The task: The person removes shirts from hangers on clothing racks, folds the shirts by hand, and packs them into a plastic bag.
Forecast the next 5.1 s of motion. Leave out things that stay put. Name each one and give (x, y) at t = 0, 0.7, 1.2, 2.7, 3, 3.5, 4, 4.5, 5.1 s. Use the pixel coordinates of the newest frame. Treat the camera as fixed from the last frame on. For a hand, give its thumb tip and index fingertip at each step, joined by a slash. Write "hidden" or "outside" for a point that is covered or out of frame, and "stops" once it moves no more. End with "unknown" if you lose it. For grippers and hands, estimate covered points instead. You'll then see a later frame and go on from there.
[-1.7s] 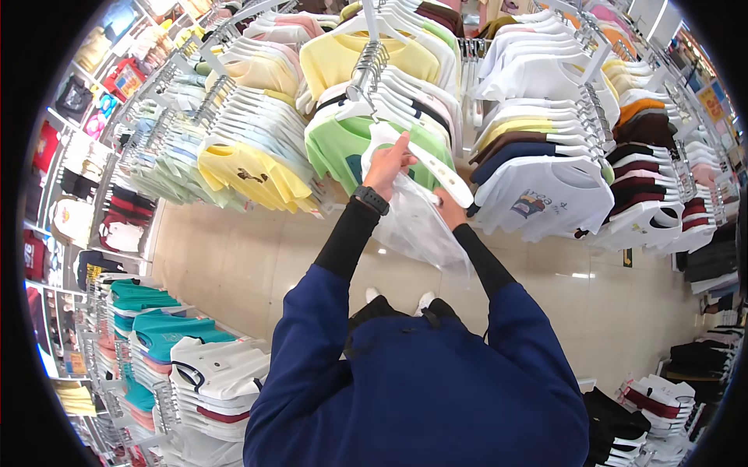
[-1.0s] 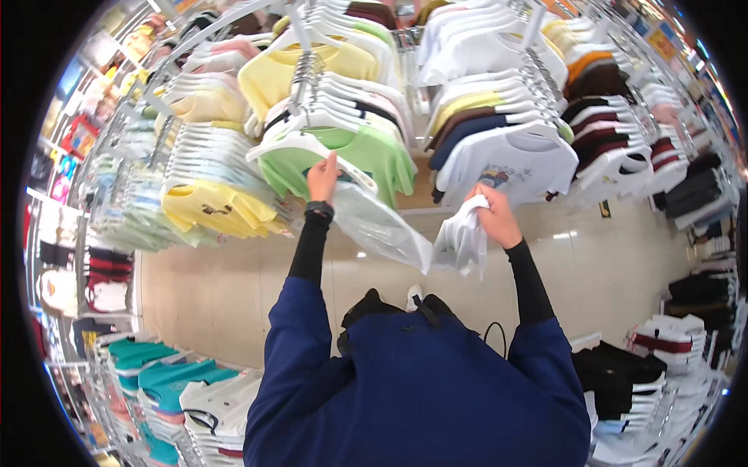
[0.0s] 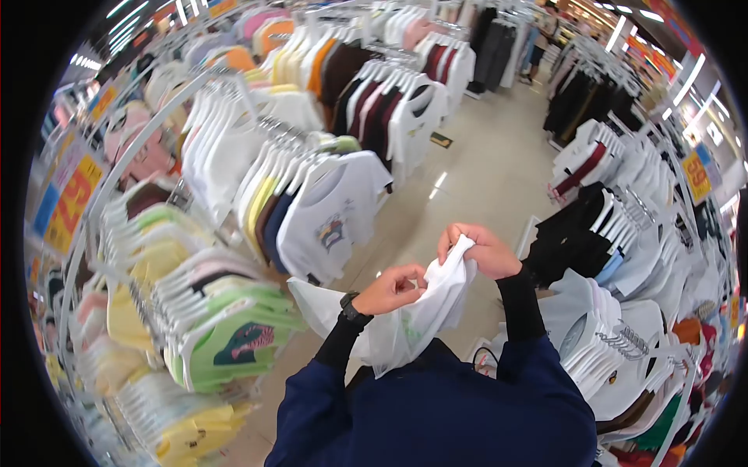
white T-shirt: (430, 304) (536, 165) (527, 123) (525, 70) (517, 56) (500, 43) (490, 33) (468, 18) (427, 7)
clear plastic bag: (333, 318) (481, 178) (489, 111) (501, 63) (491, 53) (479, 43) (468, 35) (459, 29) (425, 23)
left hand: (422, 298)/(429, 283) (487, 143)/(484, 145) (508, 99)/(503, 101) (524, 73)/(523, 69) (514, 57)/(515, 57) (496, 40)/(495, 40) (481, 40)/(480, 40) (468, 26)/(463, 26) (426, 18)/(425, 18)
right hand: (465, 261)/(463, 248) (577, 168)/(576, 158) (568, 130)/(564, 130) (525, 72)/(524, 75) (520, 58)/(519, 51) (499, 41)/(500, 43) (489, 21)/(487, 24) (463, 8)/(464, 11) outside

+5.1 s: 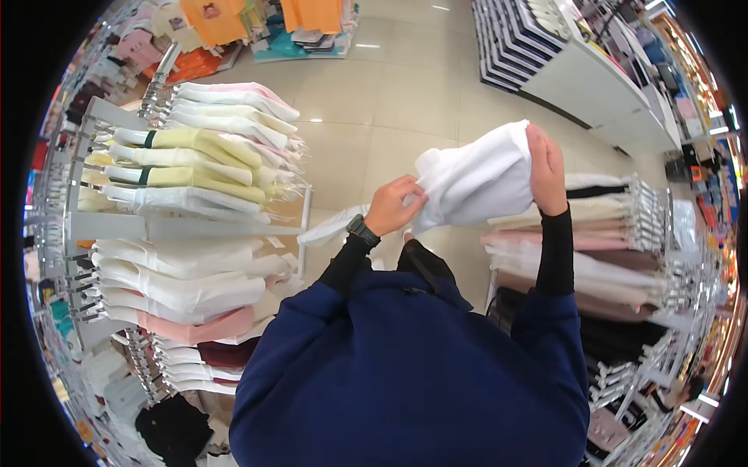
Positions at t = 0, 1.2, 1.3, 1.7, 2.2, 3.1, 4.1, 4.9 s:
white T-shirt: (477, 179) outside outside outside outside (198, 12) (156, 46) (141, 50)
clear plastic bag: (333, 226) (354, 49) (346, 38) (287, 20) (266, 3) (185, 18) (169, 28) (135, 61)
left hand: (425, 199)/(420, 197) (343, 27)/(338, 27) (335, 20)/(332, 22) outside/(314, 1) outside (166, 16)/(173, 17) (147, 54)/(154, 53) (137, 51)/(135, 54)
right hand: (530, 129)/(512, 135) outside outside outside outside/(246, 1) (198, 3)/(194, 11) (155, 33)/(157, 39) (140, 48)/(137, 57)

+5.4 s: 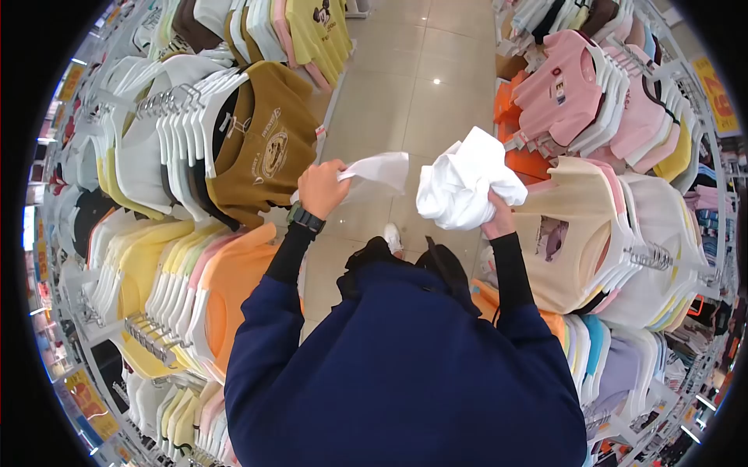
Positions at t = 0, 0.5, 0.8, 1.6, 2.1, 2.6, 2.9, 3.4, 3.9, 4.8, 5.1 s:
white T-shirt: (467, 181) (419, 132) (415, 80) (385, 104) (345, 35) (355, 10) (354, 18) (348, 1) (388, 42) (367, 28) (375, 32)
clear plastic bag: (376, 173) (429, 65) (439, 38) (402, 20) (346, 36) (348, 11) (350, 19) (347, 3) (386, 42) (366, 30) (375, 33)
yellow Mickey T-shirt on hanger: (320, 33) (320, 33) (320, 33) (320, 33) (320, 33) (315, 35) (312, 46) (322, 43) (328, 54) (318, 74) (328, 77)
left hand: (346, 175)/(342, 171) (388, 85)/(384, 80) (423, 48)/(421, 43) (362, 13)/(362, 10) (310, 62)/(320, 64) (303, 5)/(298, 9) (298, 23)/(284, 17) (319, 8)/(311, 13) (327, 34)/(329, 41) (317, 29)/(320, 36) (320, 30)/(321, 36)
right hand: (487, 189)/(480, 176) (413, 104)/(394, 106) (420, 67)/(411, 74) (396, 103)/(393, 110) (368, 19)/(364, 23) outside outside outside outside (360, 17)/(355, 21) (389, 47)/(390, 50)

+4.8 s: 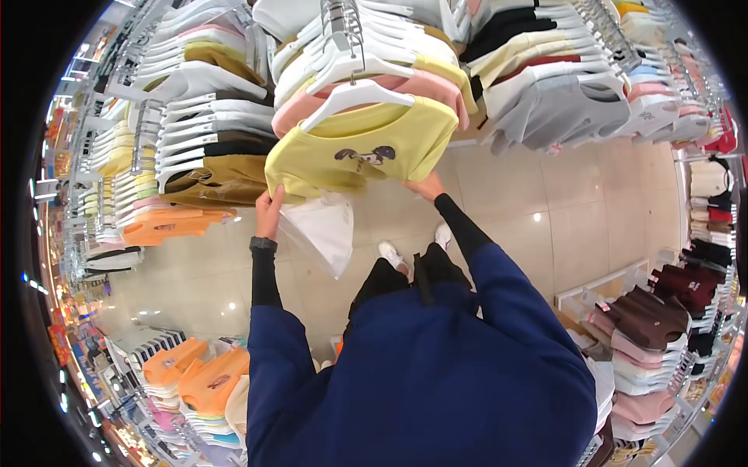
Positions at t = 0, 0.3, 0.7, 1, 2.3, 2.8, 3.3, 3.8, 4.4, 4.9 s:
white T-shirt: (326, 231) (311, 250) (320, 264) (325, 231) (433, 278) (402, 296) (380, 297) (363, 297) (373, 300) (353, 305)
clear plastic bag: (321, 231) (308, 250) (317, 259) (325, 231) (430, 279) (401, 293) (378, 296) (362, 295) (373, 298) (371, 280)
yellow Mickey T-shirt on hanger: (362, 149) (369, 159) (390, 146) (387, 144) (389, 136) (388, 145) (389, 159) (387, 153) (387, 151) (412, 161)
left hand: (280, 187)/(287, 188) (280, 191)/(286, 190) (302, 222)/(301, 213) (359, 244)/(360, 228) (388, 209)/(402, 199) (415, 239)/(408, 210) (367, 222)/(374, 218) (368, 222)/(371, 222) (399, 246)/(372, 209) (352, 226)/(334, 219)
right hand: (401, 184)/(407, 173) (392, 229)/(398, 227) (391, 204)/(389, 214) (387, 186)/(379, 195) (453, 224)/(447, 209) (432, 217)/(424, 213) (438, 212)/(425, 207) (431, 222)/(420, 216) (420, 209)/(403, 204) (541, 172)/(502, 152)

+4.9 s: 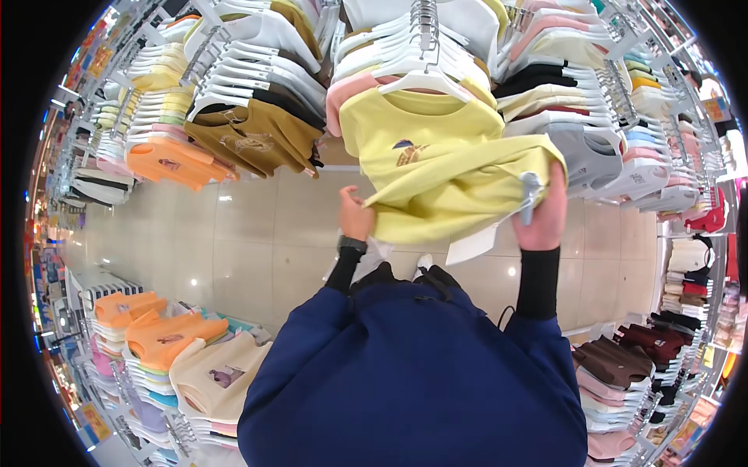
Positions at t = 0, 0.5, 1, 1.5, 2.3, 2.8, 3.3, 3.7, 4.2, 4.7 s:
white T-shirt: (357, 265) (336, 267) (352, 269) (360, 253) (351, 252) (459, 184) (437, 194) (427, 192) (443, 176) (439, 174)
clear plastic bag: (372, 255) (336, 260) (352, 266) (360, 253) (350, 245) (454, 178) (435, 190) (424, 187) (440, 174) (437, 171)
yellow Mickey T-shirt on hanger: (432, 163) (427, 157) (411, 163) (420, 155) (413, 124) (406, 113) (413, 117) (390, 116) (393, 118) (404, 111)
pink Mickey T-shirt on hanger: (347, 96) (347, 96) (347, 96) (347, 96) (347, 96) (448, 102) (447, 120) (465, 129) (555, 171) (577, 222)
left hand: (369, 200)/(354, 190) (345, 193)/(349, 186) (347, 187)/(363, 185) (360, 201)/(358, 200) (357, 164)/(358, 163) (443, 102)/(439, 101) (445, 101)/(442, 102) (437, 99)/(433, 100) (444, 94)/(437, 91) (448, 102)/(445, 106)
right hand: (551, 162)/(525, 145) (531, 184)/(523, 177) (503, 196)/(488, 196) (492, 214)/(496, 201) (463, 115)/(471, 91) (461, 127)/(460, 114) (447, 99)/(453, 98) (477, 97)/(484, 92) (598, 176)/(607, 172) (605, 215)/(614, 207)

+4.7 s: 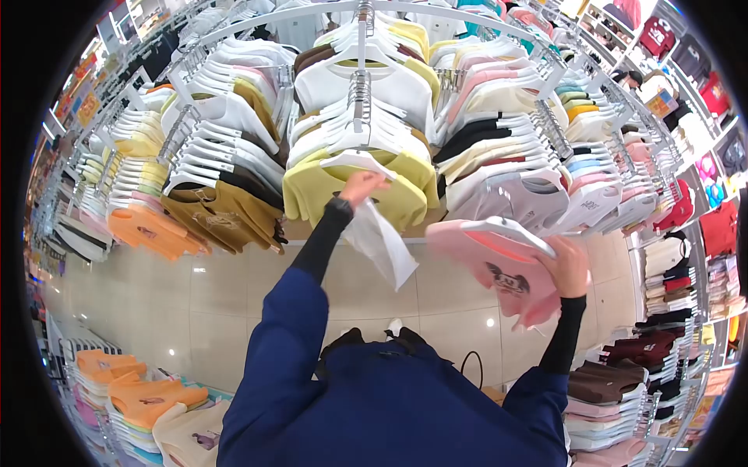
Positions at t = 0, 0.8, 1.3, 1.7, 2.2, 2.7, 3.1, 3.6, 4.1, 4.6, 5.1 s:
white T-shirt: (383, 245) (245, 255) (296, 232) (304, 263) (300, 306) (297, 340) (305, 296) (329, 311) (355, 328) (331, 297) (334, 320)
clear plastic bag: (381, 243) (245, 255) (291, 233) (299, 264) (289, 296) (297, 336) (305, 296) (338, 326) (355, 328) (330, 292) (334, 320)
yellow Mickey T-shirt on hanger: (345, 193) (357, 164) stops
pink Mickey T-shirt on hanger: (505, 269) (358, 210) (366, 210) (370, 219) (352, 229) (346, 248) (355, 219) (360, 221) (363, 223) (361, 224) (344, 214)
left hand: (384, 178)/(384, 181) (310, 174)/(301, 175) (307, 176)/(300, 181) (314, 190)/(305, 193) (315, 265)/(313, 265) (294, 283)/(289, 283) (342, 296)/(343, 288) (343, 270)/(354, 281) (361, 282)/(367, 290) (353, 299)/(354, 304) (344, 269)/(346, 265)
right hand: (539, 254)/(546, 245) (384, 173)/(395, 166) (385, 176)/(389, 160) (389, 185)/(397, 174) (388, 267)/(392, 259) (360, 320)/(358, 320) (356, 258)/(345, 260) (356, 267)/(351, 255) (369, 277)/(362, 265) (424, 198)/(431, 184) (402, 230)/(403, 213)

